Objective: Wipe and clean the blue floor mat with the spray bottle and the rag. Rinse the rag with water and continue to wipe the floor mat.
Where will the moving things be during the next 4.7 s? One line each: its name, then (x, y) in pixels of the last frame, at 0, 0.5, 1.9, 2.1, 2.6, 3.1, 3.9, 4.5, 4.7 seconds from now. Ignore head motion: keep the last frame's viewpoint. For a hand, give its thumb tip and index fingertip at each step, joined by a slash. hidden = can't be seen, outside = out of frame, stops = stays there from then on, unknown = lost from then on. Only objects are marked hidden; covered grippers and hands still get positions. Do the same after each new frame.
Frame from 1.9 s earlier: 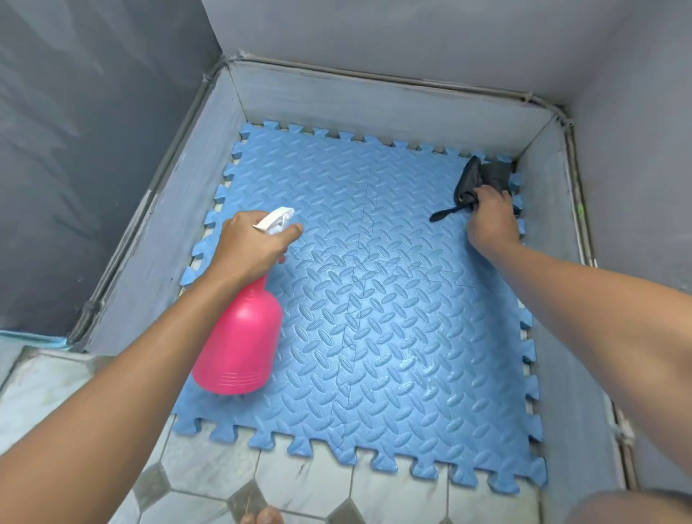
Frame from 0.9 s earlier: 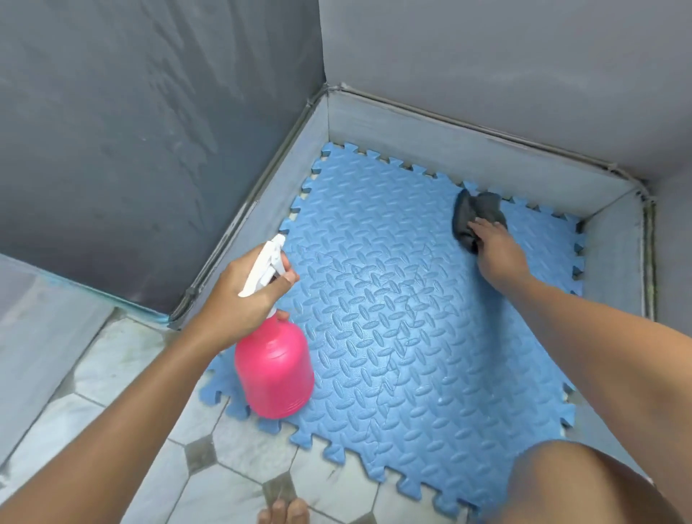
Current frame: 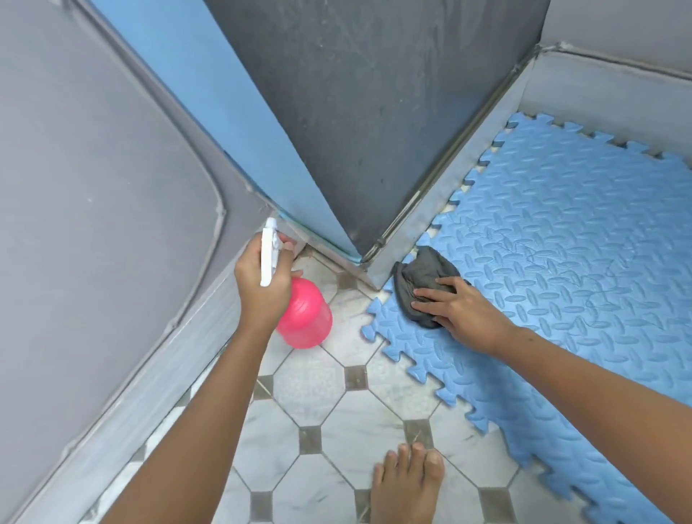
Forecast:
pink spray bottle: (301, 308) (296, 286) hidden hidden hidden hidden hidden hidden hidden
dark rag: (424, 283) (422, 285) outside outside outside outside outside outside (650, 167)
left hand: (286, 248)/(287, 244) (293, 253)/(251, 231) outside outside outside outside outside unknown
right hand: (436, 317)/(413, 306) (436, 315)/(412, 302) outside outside outside outside outside outside (685, 185)/(662, 149)

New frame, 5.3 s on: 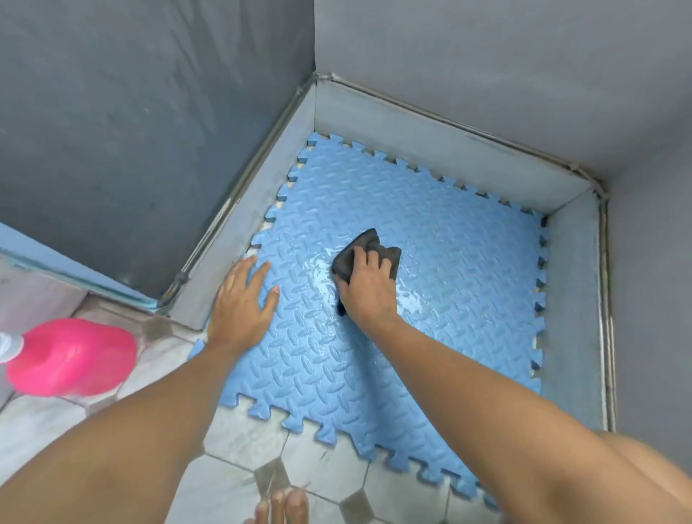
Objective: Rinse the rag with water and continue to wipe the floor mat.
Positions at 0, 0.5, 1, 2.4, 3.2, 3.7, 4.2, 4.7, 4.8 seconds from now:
dark rag: (365, 257) (516, 253) (309, 206) (431, 202) (377, 398) (498, 323) (400, 315) (468, 269) (414, 272)
right hand: (335, 278)/(356, 257) (506, 260)/(519, 246) (315, 227)/(302, 209) (438, 222)/(428, 207) (416, 419)/(397, 410) (491, 339)/(494, 325) (422, 339)/(408, 327) (458, 289)/(456, 277) (410, 299)/(404, 289)

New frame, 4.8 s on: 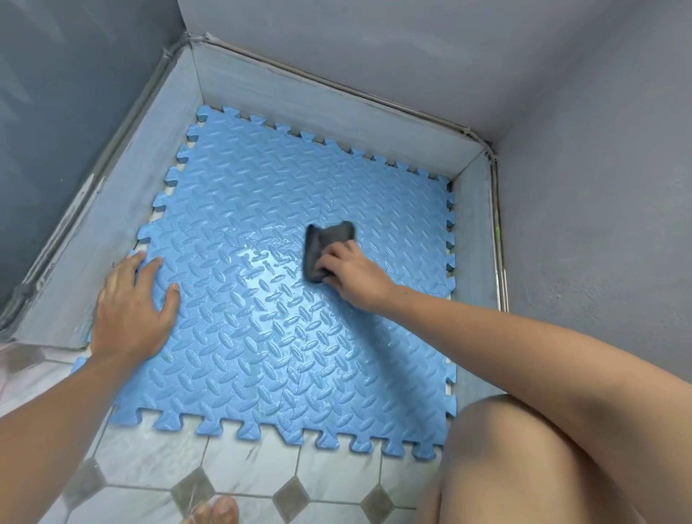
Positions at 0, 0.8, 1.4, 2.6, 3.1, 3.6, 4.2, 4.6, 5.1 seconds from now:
dark rag: (327, 248) (327, 207) (269, 259) (329, 188) (161, 408) (260, 181) (256, 366) (359, 219) (217, 327)
left hand: (173, 287)/(156, 264) (172, 286)/(156, 263) (171, 286)/(156, 263) (173, 286)/(158, 266) (92, 377)/(82, 359) (92, 378)/(82, 358) (72, 374)/(80, 356) (167, 330)/(156, 308) (162, 305)/(159, 281)
right hand: (326, 277)/(320, 267) (325, 226)/(319, 216) (314, 229)/(310, 210) (316, 206)/(323, 200) (211, 412)/(185, 418) (261, 199)/(262, 183) (298, 366)/(281, 368) (354, 242)/(352, 229) (257, 323)/(251, 325)

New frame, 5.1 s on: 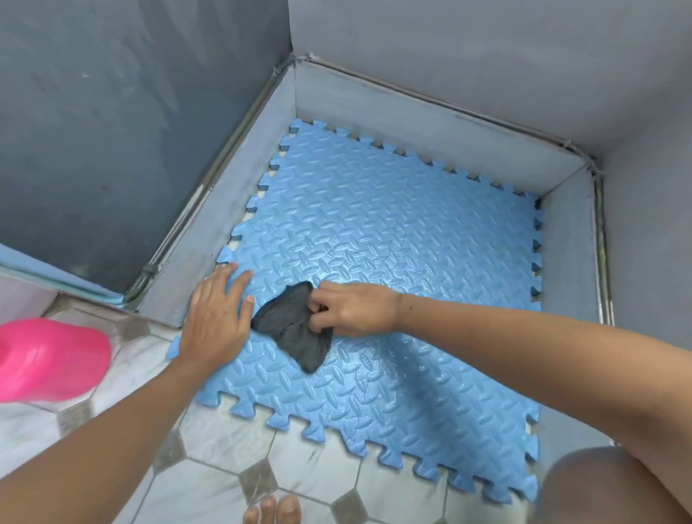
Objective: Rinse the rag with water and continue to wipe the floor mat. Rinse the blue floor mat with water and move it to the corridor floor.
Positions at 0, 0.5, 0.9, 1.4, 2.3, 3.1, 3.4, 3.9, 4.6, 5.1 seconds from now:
blue foam floor mat: (384, 286) (384, 286) (384, 286) (384, 286) (384, 286) (397, 293) (405, 301) (426, 291) (337, 186) (301, 127)
dark rag: (294, 324) (435, 182) (487, 223) (193, 317) outside outside stops
left hand: (247, 297)/(245, 275) (247, 297)/(246, 274) (247, 295)/(245, 273) (113, 360)/(99, 404) (32, 424)/outside (204, 324)/(184, 337) (211, 307)/(182, 332) (245, 162)/(235, 184) outside outside
right hand: (330, 325)/(324, 326) (454, 209)/(450, 197) (466, 238)/(471, 226) (251, 338)/(241, 331) (15, 360)/outside (337, 305)/(316, 300) (322, 283)/(312, 270) (325, 260)/(319, 251) unknown

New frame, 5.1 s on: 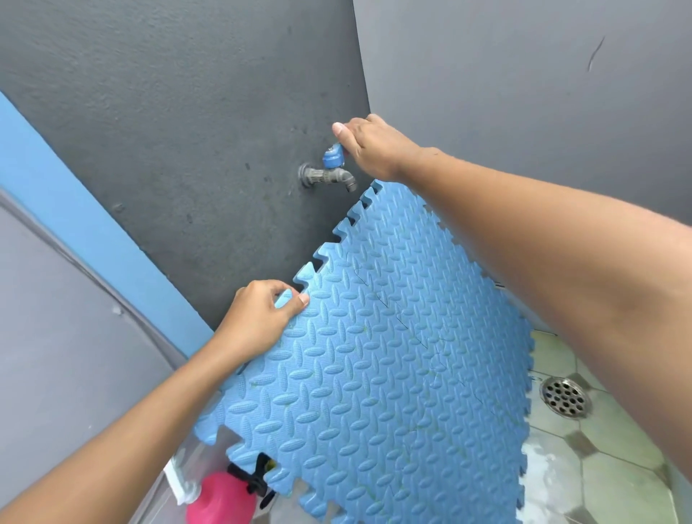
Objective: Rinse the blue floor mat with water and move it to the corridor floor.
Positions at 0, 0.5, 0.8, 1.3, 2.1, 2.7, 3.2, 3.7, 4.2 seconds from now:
blue foam floor mat: (400, 367) (395, 374) (402, 368) (399, 376) (394, 384) (365, 373) (378, 366) (379, 380) (381, 391)
left hand: (307, 293)/(303, 305) (303, 277)/(304, 306) (293, 271)/(301, 303) (294, 267)/(300, 300) (317, 294)/(305, 309) (302, 297)/(291, 306) (305, 286)/(293, 293) (306, 286)/(293, 293) (304, 288)/(293, 300)
right hand: (338, 126)/(356, 158) (401, 212)/(411, 192) (314, 283)/(332, 253) (365, 259)/(383, 247) (327, 322)/(341, 289) (441, 264)/(443, 267) (313, 371)/(327, 323) (411, 375)/(426, 352) (399, 143)/(384, 184)

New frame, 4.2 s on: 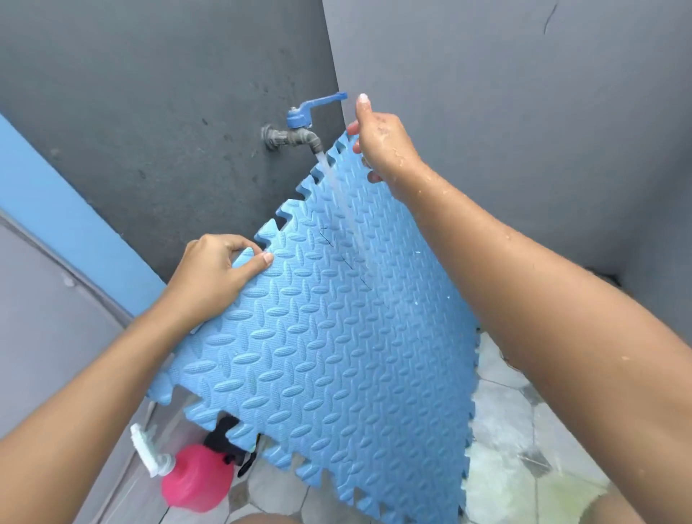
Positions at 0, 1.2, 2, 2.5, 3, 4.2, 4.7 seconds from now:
blue foam floor mat: (346, 335) (393, 277) outside hidden hidden hidden outside
left hand: (271, 251)/(260, 264) (317, 223)/(306, 229) unknown
right hand: (363, 100)/(349, 146) (437, 165)/(417, 146) (398, 99)/(378, 110) unknown

